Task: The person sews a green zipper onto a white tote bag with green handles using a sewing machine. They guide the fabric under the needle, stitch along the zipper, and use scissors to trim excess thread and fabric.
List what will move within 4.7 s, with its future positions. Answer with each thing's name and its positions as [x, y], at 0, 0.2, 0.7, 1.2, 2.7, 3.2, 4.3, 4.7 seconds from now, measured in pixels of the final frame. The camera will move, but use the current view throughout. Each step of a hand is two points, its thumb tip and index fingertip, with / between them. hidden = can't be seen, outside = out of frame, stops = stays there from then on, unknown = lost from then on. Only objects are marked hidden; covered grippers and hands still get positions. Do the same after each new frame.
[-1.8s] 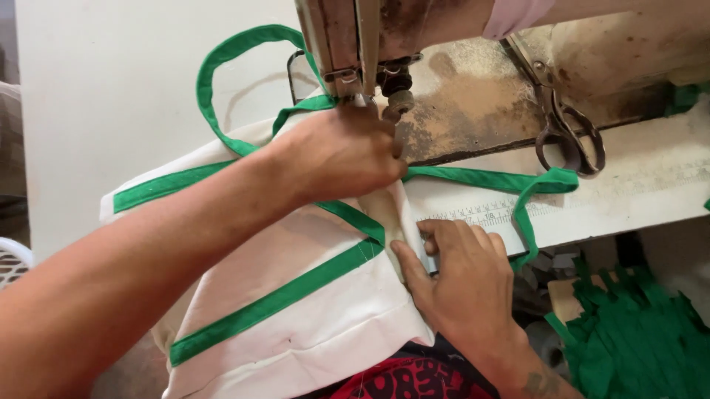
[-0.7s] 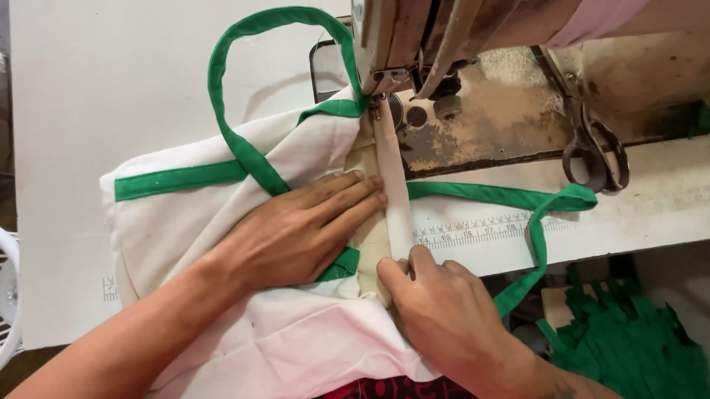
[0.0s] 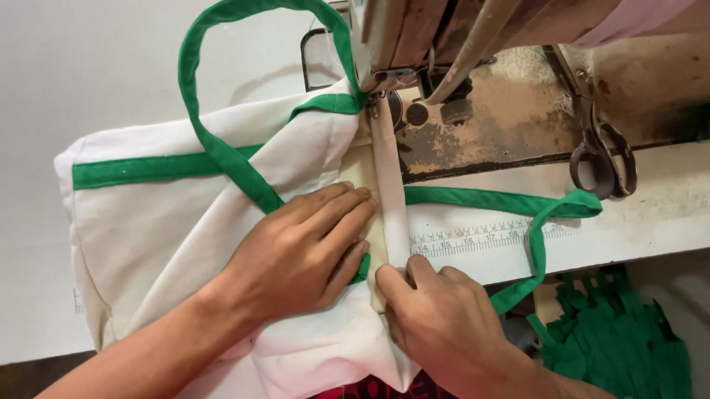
white tote bag with green handles: [238, 233] [234, 235] [237, 236] [237, 235] [240, 218] [261, 245] [276, 257] [277, 256]
green zipper: hidden hidden hidden hidden hidden [304, 111] [367, 231] [380, 243]
left hand: [368, 242]/[377, 206] [374, 240]/[383, 198] [373, 240]/[383, 203] [368, 210]/[380, 168] [345, 193]/[352, 143] [287, 172]/[226, 211] [306, 285]/[320, 272] [353, 270]/[344, 247]
right hand: [396, 294]/[403, 298] [394, 297]/[405, 294] [395, 231]/[387, 183] [400, 233]/[387, 186] [385, 199]/[378, 155] [470, 207]/[478, 183] [383, 207]/[385, 197] [396, 237]/[392, 208]

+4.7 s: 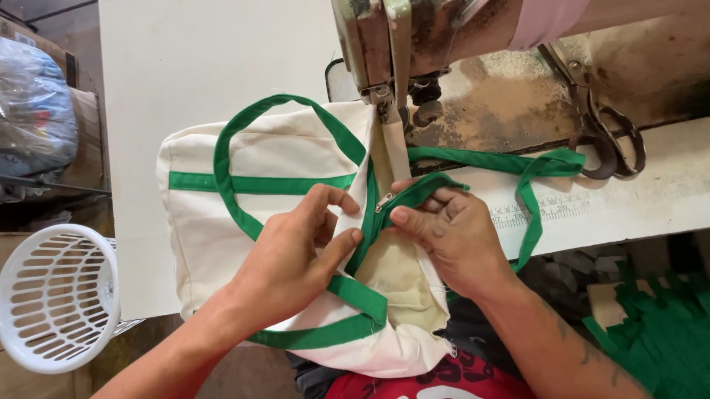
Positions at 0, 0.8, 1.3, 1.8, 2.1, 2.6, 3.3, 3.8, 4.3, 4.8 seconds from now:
white tote bag with green handles: [302, 227] [302, 251] [295, 245] [290, 268] [289, 271] [308, 249] [305, 246] [294, 247] [299, 241] [292, 235]
green zipper: [379, 216] [387, 229] [369, 262] [377, 285] [376, 283] [394, 257] [385, 292] [403, 300] [404, 259] [407, 273]
left hand: [357, 236]/[351, 219] [372, 180]/[354, 195] outside outside outside [373, 194]/[362, 216] [353, 195]/[348, 187] [391, 294]/[372, 280] [405, 262]/[394, 255] [397, 271]/[390, 263]
right hand: [395, 212]/[394, 191] [395, 191]/[399, 199] [357, 283]/[363, 231] [363, 309]/[368, 292] [363, 325]/[364, 284] [403, 219]/[415, 175] [328, 281]/[311, 281] outside/[385, 384] [414, 333]/[402, 336] [431, 318]/[427, 329]

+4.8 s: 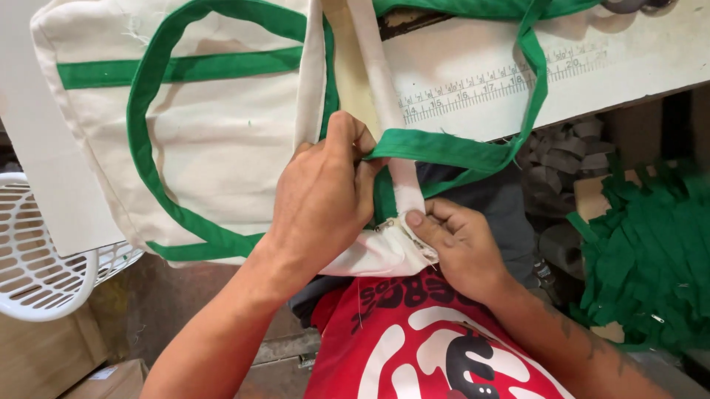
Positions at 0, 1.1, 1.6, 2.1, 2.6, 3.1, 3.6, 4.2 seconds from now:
white tote bag with green handles: [233, 127] [237, 126] [244, 132] [246, 140] [233, 126] [219, 119] [207, 100] [202, 95]
green zipper: [379, 161] [369, 137] [363, 133] [360, 125] [355, 89] [346, 95] stops
left hand: [368, 159]/[357, 149] [319, 63]/[385, 1] [356, 63]/[335, 50] [362, 106]/[333, 12] [373, 104]/outside [350, 72]/outside [357, 66]/outside [354, 72]/[328, 1]
right hand: [411, 215]/[408, 228] [393, 214]/[407, 238] [393, 218]/[404, 246] [394, 222]/[392, 245] [427, 200]/[444, 166] [381, 104]/[404, 98] [369, 70]/outside [387, 89]/outside

